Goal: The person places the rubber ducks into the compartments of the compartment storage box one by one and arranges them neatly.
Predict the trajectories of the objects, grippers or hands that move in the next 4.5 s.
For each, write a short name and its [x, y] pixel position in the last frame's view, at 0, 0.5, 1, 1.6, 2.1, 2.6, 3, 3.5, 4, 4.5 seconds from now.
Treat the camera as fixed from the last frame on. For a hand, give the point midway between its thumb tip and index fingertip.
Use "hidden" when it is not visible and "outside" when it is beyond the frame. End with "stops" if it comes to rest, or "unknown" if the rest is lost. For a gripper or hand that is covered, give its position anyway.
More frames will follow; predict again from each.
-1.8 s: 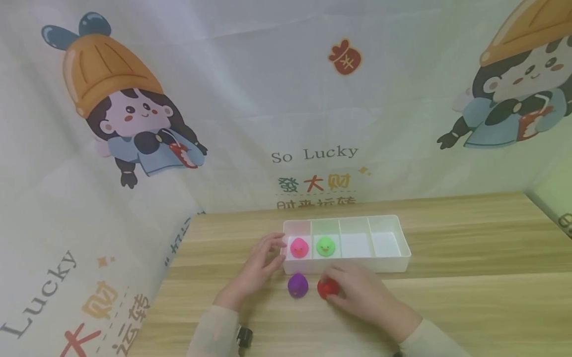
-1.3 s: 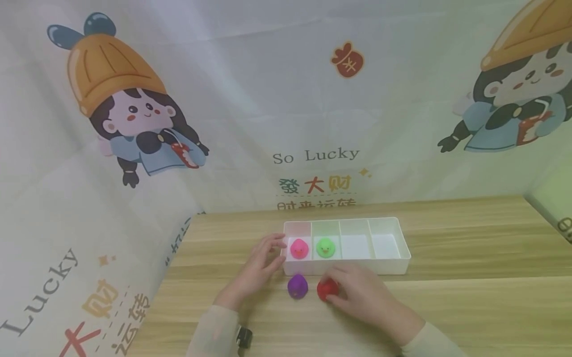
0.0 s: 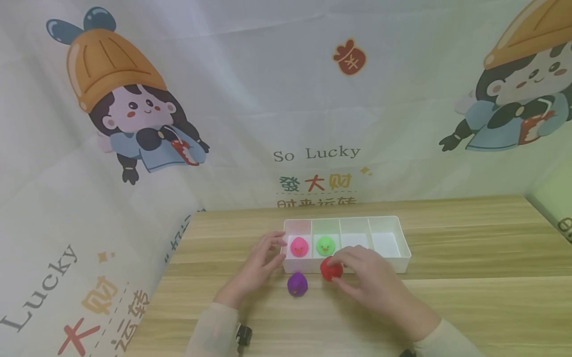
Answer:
red rubber duck: [332, 269] [338, 257] [346, 249] [354, 244] stops
right hand: [321, 266] [328, 256] [335, 247] [341, 240] [339, 239] [338, 240] [340, 238] [340, 239] [342, 241] [338, 235]

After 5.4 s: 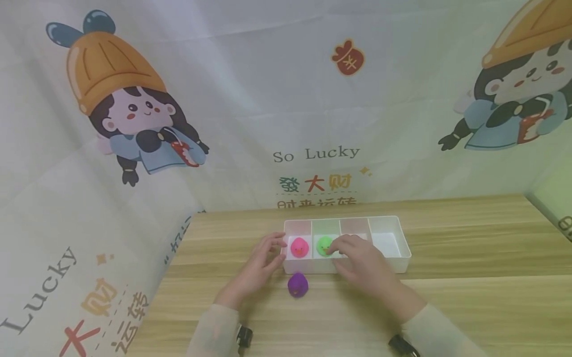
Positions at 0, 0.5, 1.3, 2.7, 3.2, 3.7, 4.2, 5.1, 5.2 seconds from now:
purple rubber duck: [298, 285] [298, 285] [298, 285] [297, 286] [302, 285] [306, 283] [314, 279] [332, 269] [334, 268]
right hand: [321, 251] [307, 263] [291, 275] [286, 277] [290, 277] [295, 275] [302, 273] [321, 263] [323, 262]

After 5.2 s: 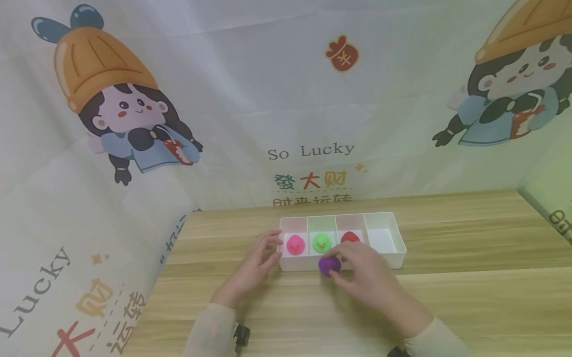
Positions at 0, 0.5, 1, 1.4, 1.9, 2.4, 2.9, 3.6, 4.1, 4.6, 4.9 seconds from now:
purple rubber duck: [330, 265] [340, 256] [353, 247] [360, 243] [372, 237] [383, 233] [383, 233] [381, 236] stops
right hand: [319, 259] [328, 251] [341, 243] [347, 239] [357, 235] [367, 231] [366, 230] [364, 232] stops

